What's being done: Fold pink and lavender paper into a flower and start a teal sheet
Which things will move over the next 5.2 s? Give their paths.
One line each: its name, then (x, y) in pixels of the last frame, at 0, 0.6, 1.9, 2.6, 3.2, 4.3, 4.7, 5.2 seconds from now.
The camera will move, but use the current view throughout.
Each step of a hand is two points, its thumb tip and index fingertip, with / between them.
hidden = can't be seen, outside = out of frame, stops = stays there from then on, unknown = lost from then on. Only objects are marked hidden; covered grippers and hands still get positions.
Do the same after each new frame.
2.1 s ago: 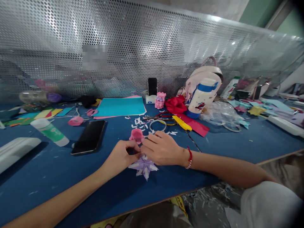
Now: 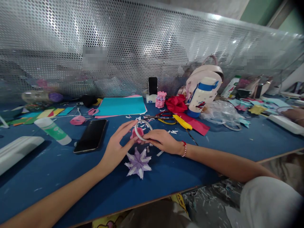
thin white tape roll: (143, 130) (145, 135) (137, 135) (147, 128) (147, 127) (147, 127) (148, 127) (144, 129)
left hand: (137, 136)/(139, 122) (147, 149)/(144, 124) (141, 142)/(137, 122) (141, 143)/(151, 131) (140, 141)/(149, 131) (140, 143)/(149, 140) (141, 142)/(147, 137) (141, 138)/(142, 141)
right hand: (146, 142)/(140, 140) (144, 150)/(145, 147) (149, 147)/(141, 145) (146, 136)/(147, 136) (146, 137)/(146, 135) (148, 135)/(146, 137) (147, 136)/(145, 138) (145, 139)/(143, 140)

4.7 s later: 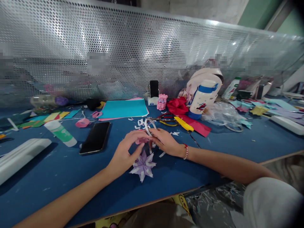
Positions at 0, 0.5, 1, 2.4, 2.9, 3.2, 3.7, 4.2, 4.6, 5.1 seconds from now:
lavender folded paper star: (143, 166) (143, 166) (143, 166) (143, 166) (144, 165) (145, 165) (144, 169) (146, 171) (147, 170) (149, 169)
thin white tape roll: (150, 129) (147, 130) (144, 135) (158, 122) stops
small strip of white tape: hidden hidden hidden (150, 137) (149, 139) (148, 138) (147, 151) hidden hidden hidden
left hand: (144, 143)/(150, 139) (144, 139)/(145, 142) (144, 141)/(142, 143) (136, 133)/(138, 132) (144, 149)/(140, 152) (142, 155)/(144, 156) (144, 156)/(146, 158) (143, 156)/(146, 159) (144, 156)/(148, 158) (143, 156)/(148, 157)
right hand: (149, 137)/(148, 139) (148, 141)/(146, 141) (148, 141)/(149, 147) (153, 135)/(155, 138) (151, 136)/(153, 140) (151, 136)/(153, 140) (149, 147)/(151, 149) (147, 157)/(145, 156) (146, 155)/(145, 156) (145, 156)/(145, 155)

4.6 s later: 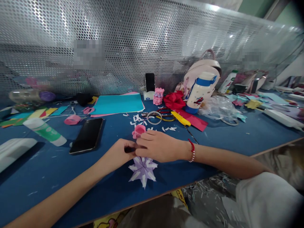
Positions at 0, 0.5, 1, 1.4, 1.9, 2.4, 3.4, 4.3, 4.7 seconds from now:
lavender folded paper star: (143, 168) (145, 167) (143, 166) (141, 166) (138, 159) (141, 161) (140, 148) (136, 141) (138, 140)
left hand: (139, 154)/(144, 155) (138, 153)/(144, 154) (137, 156)/(141, 152) (138, 154)/(140, 153) (139, 146)/(133, 149) (144, 146)/(139, 152) (137, 141)/(137, 140) (132, 139)/(130, 141) (131, 141)/(133, 134)
right hand: (142, 153)/(140, 153) (140, 153)/(140, 152) (141, 151)/(141, 152) (141, 152)/(141, 149) (143, 143)/(137, 138) (140, 147)/(144, 148) (145, 138)/(147, 138) (147, 144)/(142, 142) (147, 141)/(144, 139)

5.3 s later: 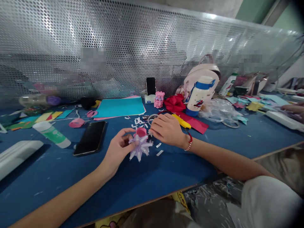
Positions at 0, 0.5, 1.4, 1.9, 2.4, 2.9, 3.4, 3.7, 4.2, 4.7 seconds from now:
right hand: (149, 130)/(152, 130) (143, 140)/(147, 141) (142, 140)/(142, 141) (143, 142)/(144, 141) (143, 141)/(145, 141) (144, 142)/(142, 141) (145, 141)/(146, 142) (145, 140)/(145, 142) (148, 138)/(148, 140) (145, 141)/(145, 143)

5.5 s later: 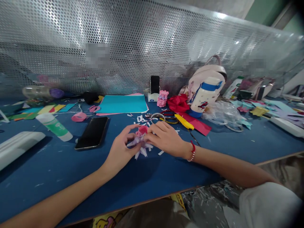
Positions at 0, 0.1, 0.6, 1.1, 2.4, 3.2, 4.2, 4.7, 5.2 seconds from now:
right hand: (146, 139)/(147, 138) (146, 138)/(148, 139) (147, 141)/(148, 142) (147, 145)/(148, 144) (146, 145)/(147, 141) (147, 143)/(148, 142) (147, 142)/(148, 141) (148, 144)/(149, 143) (157, 125)/(159, 126)

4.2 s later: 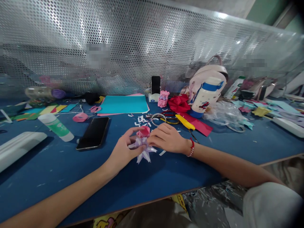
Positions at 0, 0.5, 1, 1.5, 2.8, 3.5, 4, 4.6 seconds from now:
lavender folded paper star: (143, 148) (141, 145) (138, 141) (140, 142) (140, 142) (142, 146) (145, 147) (143, 142)
left hand: (149, 145)/(144, 130) (147, 143)/(142, 130) (143, 137)/(138, 128) (144, 139)/(139, 129) (144, 139)/(140, 128) (139, 145)/(146, 133) (141, 144)/(145, 146) (147, 142)/(143, 142)
right hand: (148, 142)/(149, 142) (149, 145)/(150, 143) (158, 125)/(160, 126) (152, 135)/(148, 134) (152, 127)/(150, 132) (149, 144)/(149, 143) (152, 143)/(151, 145) (146, 146)/(149, 138)

